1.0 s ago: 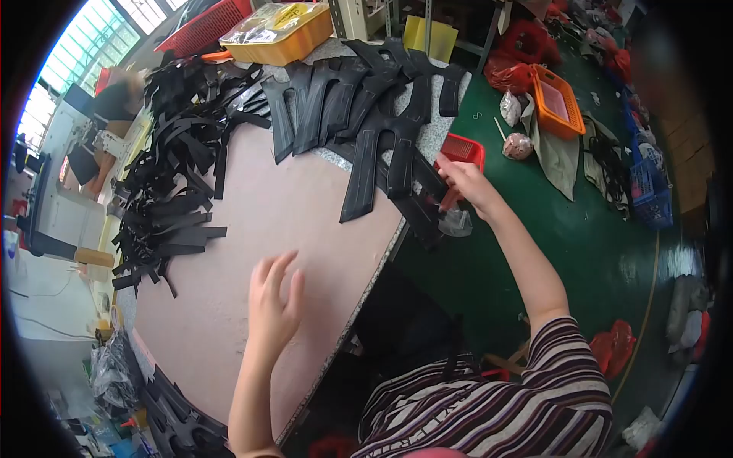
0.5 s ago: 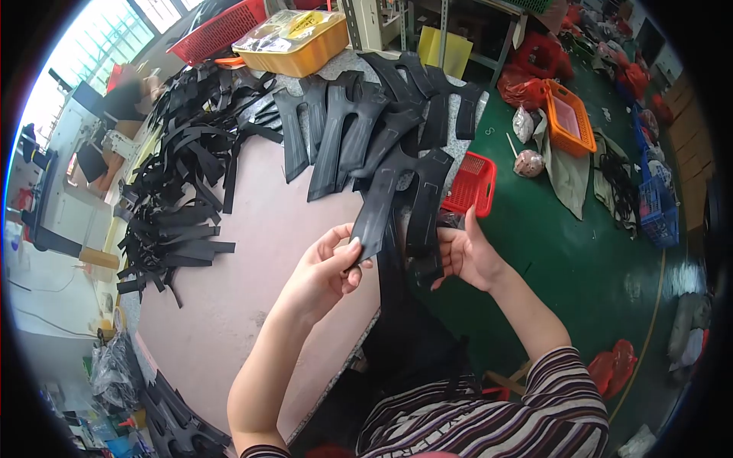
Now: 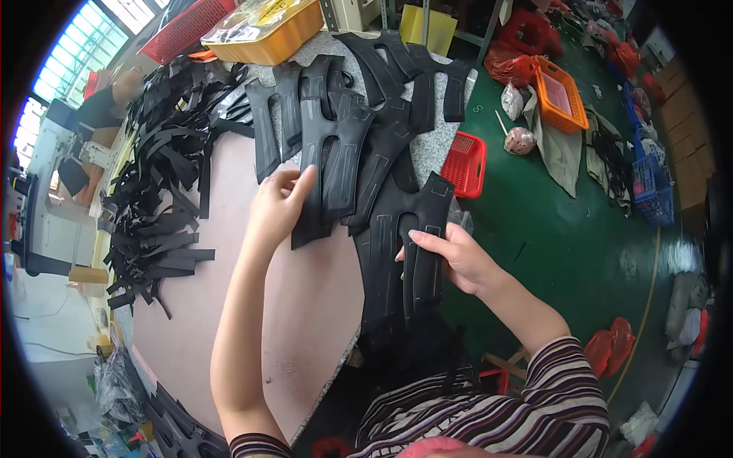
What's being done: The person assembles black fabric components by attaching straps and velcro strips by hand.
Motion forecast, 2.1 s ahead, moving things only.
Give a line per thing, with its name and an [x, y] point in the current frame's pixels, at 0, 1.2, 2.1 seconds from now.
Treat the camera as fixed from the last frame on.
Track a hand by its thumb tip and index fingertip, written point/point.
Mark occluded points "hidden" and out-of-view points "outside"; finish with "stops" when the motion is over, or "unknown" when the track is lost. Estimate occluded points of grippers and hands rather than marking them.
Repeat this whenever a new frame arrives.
black forked fabric panel stack: [408, 235] [386, 225] [374, 226]
black forked fabric panel: [331, 158] [314, 155] [288, 185]
left hand: [320, 180]/[300, 181] [296, 143]/[302, 146] [279, 195]/[268, 171]
right hand: [414, 233]/[405, 239] [407, 238]/[396, 219] [387, 248]/[382, 231]

